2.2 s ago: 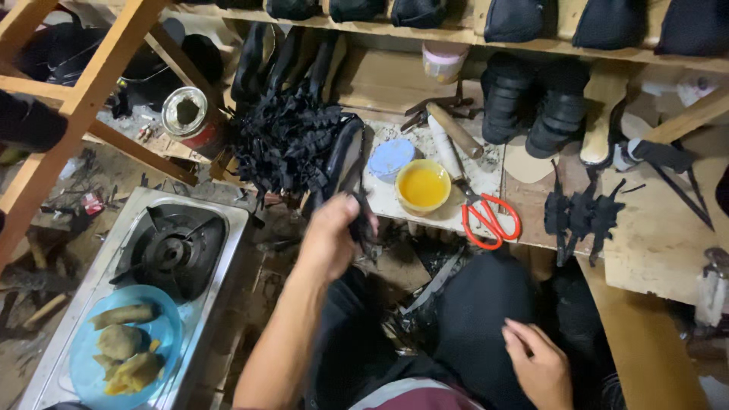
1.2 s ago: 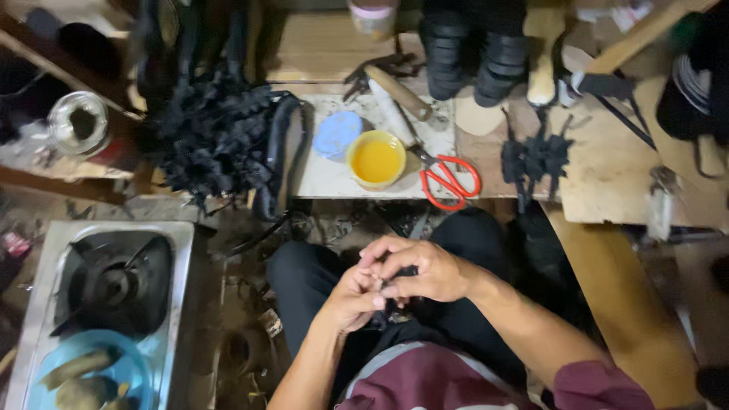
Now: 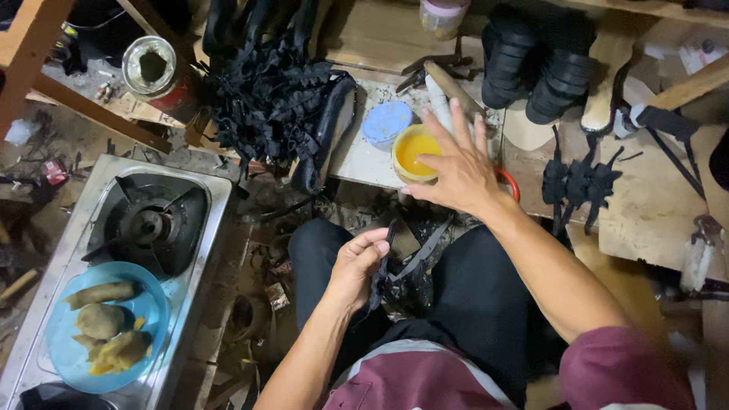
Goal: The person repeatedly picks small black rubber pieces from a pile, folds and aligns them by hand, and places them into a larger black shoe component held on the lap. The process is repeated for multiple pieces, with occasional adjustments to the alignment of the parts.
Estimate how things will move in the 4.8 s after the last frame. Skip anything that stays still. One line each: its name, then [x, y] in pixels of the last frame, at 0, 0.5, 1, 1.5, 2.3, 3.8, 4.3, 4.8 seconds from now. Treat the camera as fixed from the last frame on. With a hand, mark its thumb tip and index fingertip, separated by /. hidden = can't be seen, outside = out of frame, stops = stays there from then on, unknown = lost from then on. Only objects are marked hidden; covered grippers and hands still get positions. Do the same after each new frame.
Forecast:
small black strap piece: [380, 273] [383, 263] [392, 264] [400, 265] [425, 223] [450, 225] [580, 175] [574, 170]
left hand: [386, 245]/[393, 232] [383, 235]/[396, 217] [394, 234]/[403, 218] [402, 234]/[407, 219] [414, 251]/[417, 247] [440, 250]/[439, 253] [423, 229]/[422, 222] [300, 142]/[318, 124]
right hand: [410, 194]/[420, 160] [416, 228]/[408, 207] [420, 220]/[404, 207] [437, 205]/[426, 190] [433, 211]/[451, 161] [454, 236]/[477, 195] [572, 177]/[626, 136] [538, 214]/[559, 185]

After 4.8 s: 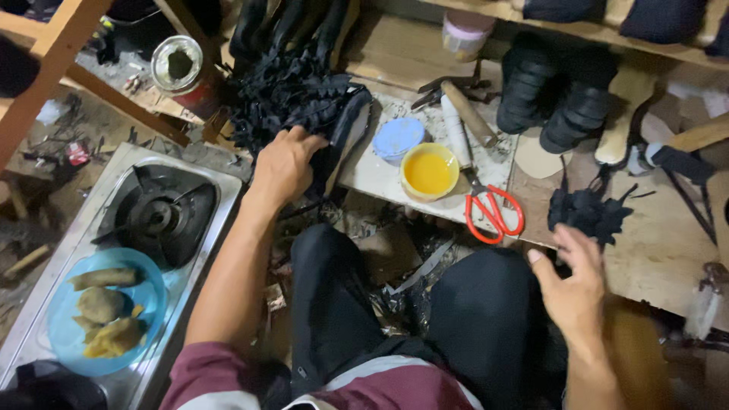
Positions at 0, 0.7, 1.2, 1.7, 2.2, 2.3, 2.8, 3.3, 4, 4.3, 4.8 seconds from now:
small black strap piece: hidden [289, 156] [358, 265] [365, 290] [377, 285] [379, 287] [380, 294] [394, 253] [417, 241] [400, 221] [395, 212]
left hand: [305, 157]/[324, 140] [274, 153]/[275, 128] [360, 231]/[367, 224] [372, 255]/[379, 249] [380, 252]/[391, 240] [383, 253]/[393, 241] [387, 259]/[397, 242] [391, 243]/[388, 223] [409, 269]/[408, 273] [404, 248]/[403, 255] [402, 240]/[398, 248]
right hand: [536, 253]/[560, 226] [496, 255]/[512, 225] [443, 218]/[450, 194] [415, 208]/[427, 174] [410, 252]/[402, 229] [408, 255]/[394, 234] [417, 244]/[396, 234] [392, 270]/[407, 222] [419, 236]/[442, 192] [411, 270]/[424, 235] [416, 275]/[411, 255]

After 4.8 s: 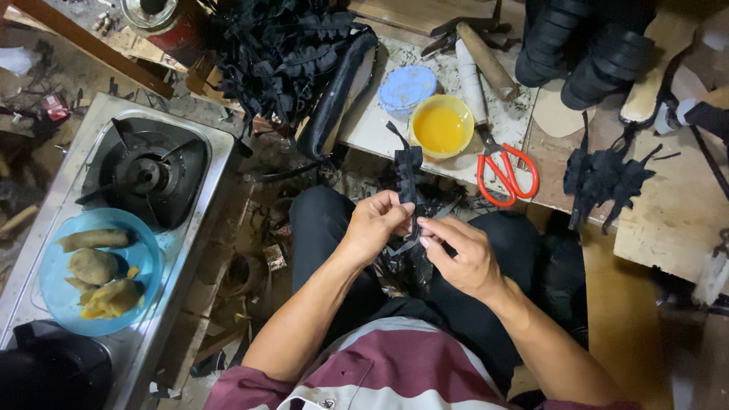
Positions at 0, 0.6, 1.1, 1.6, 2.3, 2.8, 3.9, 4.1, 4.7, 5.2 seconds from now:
small black strap piece: [408, 173] [412, 176] [414, 176] [415, 174] [579, 166] [574, 157] stops
small black strap piece: hidden hidden hidden hidden hidden hidden [364, 129] [426, 193] [402, 239] [386, 262]
left hand: [412, 204]/[407, 212] [412, 209]/[407, 217] [413, 210]/[409, 218] [415, 211]/[409, 220] [439, 247]/[442, 235] [337, 119]/[335, 106] [360, 158]/[372, 151] [415, 217]/[413, 190] [391, 204]/[394, 198] [388, 229]/[390, 217]
right hand: [426, 241]/[422, 220] [434, 247]/[418, 237] [435, 253]/[420, 241] [450, 248]/[442, 233] [579, 180]/[636, 147] [547, 205]/[571, 179] [456, 217]/[468, 184] [425, 209]/[461, 163] [408, 228]/[420, 183] [430, 174]/[445, 141]

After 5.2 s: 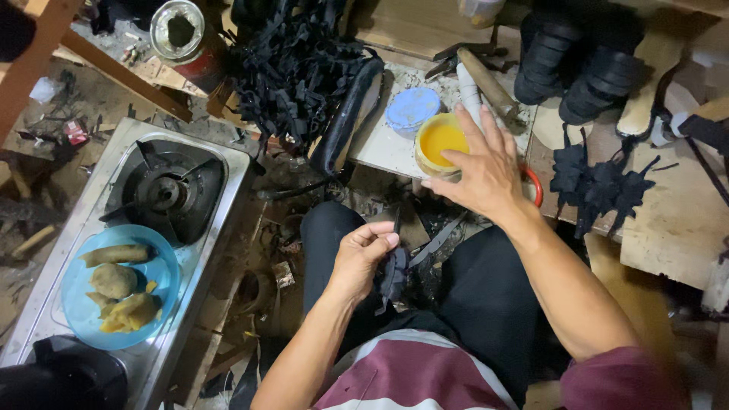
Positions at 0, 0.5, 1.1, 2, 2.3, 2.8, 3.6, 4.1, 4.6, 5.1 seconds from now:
small black strap piece: [393, 271] [396, 267] [407, 270] [412, 236] [425, 223] [402, 200] [410, 192] [407, 191] [477, 232] [670, 209]
left hand: [394, 239]/[396, 227] [397, 231]/[405, 215] [407, 233]/[415, 211] [403, 218]/[406, 198] [420, 252]/[422, 252] [410, 236]/[408, 245] [417, 221]/[413, 232] [412, 217]/[411, 226] [455, 268]/[458, 263] [436, 261]/[438, 250]
right hand: [433, 185]/[446, 154] [442, 177]/[454, 170] [432, 220]/[414, 210] [413, 248]/[428, 193] [425, 221]/[447, 166] [445, 177]/[457, 164] [445, 252]/[425, 234] [447, 254]/[431, 250] [483, 243]/[508, 204] [678, 209]/outside

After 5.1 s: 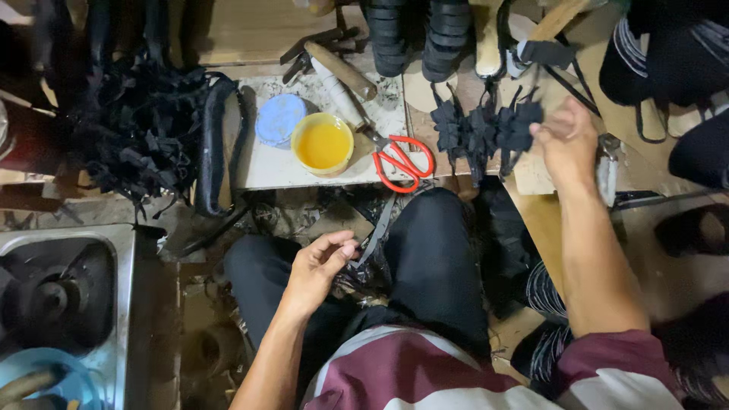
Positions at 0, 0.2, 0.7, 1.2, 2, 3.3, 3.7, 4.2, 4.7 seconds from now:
small black strap piece: [521, 125] [507, 105] stops
small black strap piece: hidden hidden hidden [112, 94] [305, 225] [318, 273] [312, 270] [309, 265] [316, 267]
left hand: [349, 249]/[351, 237] [321, 232]/[323, 219] [175, 129]/[156, 112] [96, 91]/[105, 96] [266, 242]/[276, 205] [307, 240]/[310, 236] [304, 239]/[308, 226] [297, 231]/[304, 212] [302, 232]/[307, 212]
right hand: [536, 121]/[571, 82] [538, 112]/[573, 72] [468, 155]/[474, 132] [440, 171]/[440, 149] [325, 229]/[312, 184] [312, 172]/[316, 136] [318, 174]/[318, 139] [324, 211]/[311, 193] [329, 218]/[301, 216]

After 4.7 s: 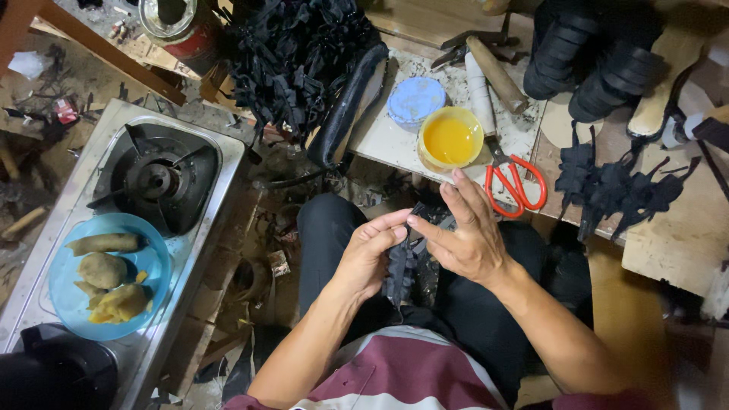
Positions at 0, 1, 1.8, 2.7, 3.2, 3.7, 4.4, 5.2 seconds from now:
small black strap piece: [400, 269] [413, 223] [385, 200] [390, 186] [382, 184] [389, 186] [386, 179] [404, 191]
left hand: [402, 231]/[411, 214] [397, 230]/[402, 205] [398, 222]/[397, 224] [398, 209]/[396, 212] [392, 206]/[394, 206] [393, 205]/[390, 207] [393, 198]/[390, 203] [410, 210]/[406, 211]
right hand: [431, 229]/[412, 218] [416, 237]/[438, 185] [444, 177]/[458, 170] [416, 251]/[411, 233] [413, 261]/[407, 248] [439, 185]/[454, 151] [442, 195]/[454, 184] [449, 235]/[446, 219]

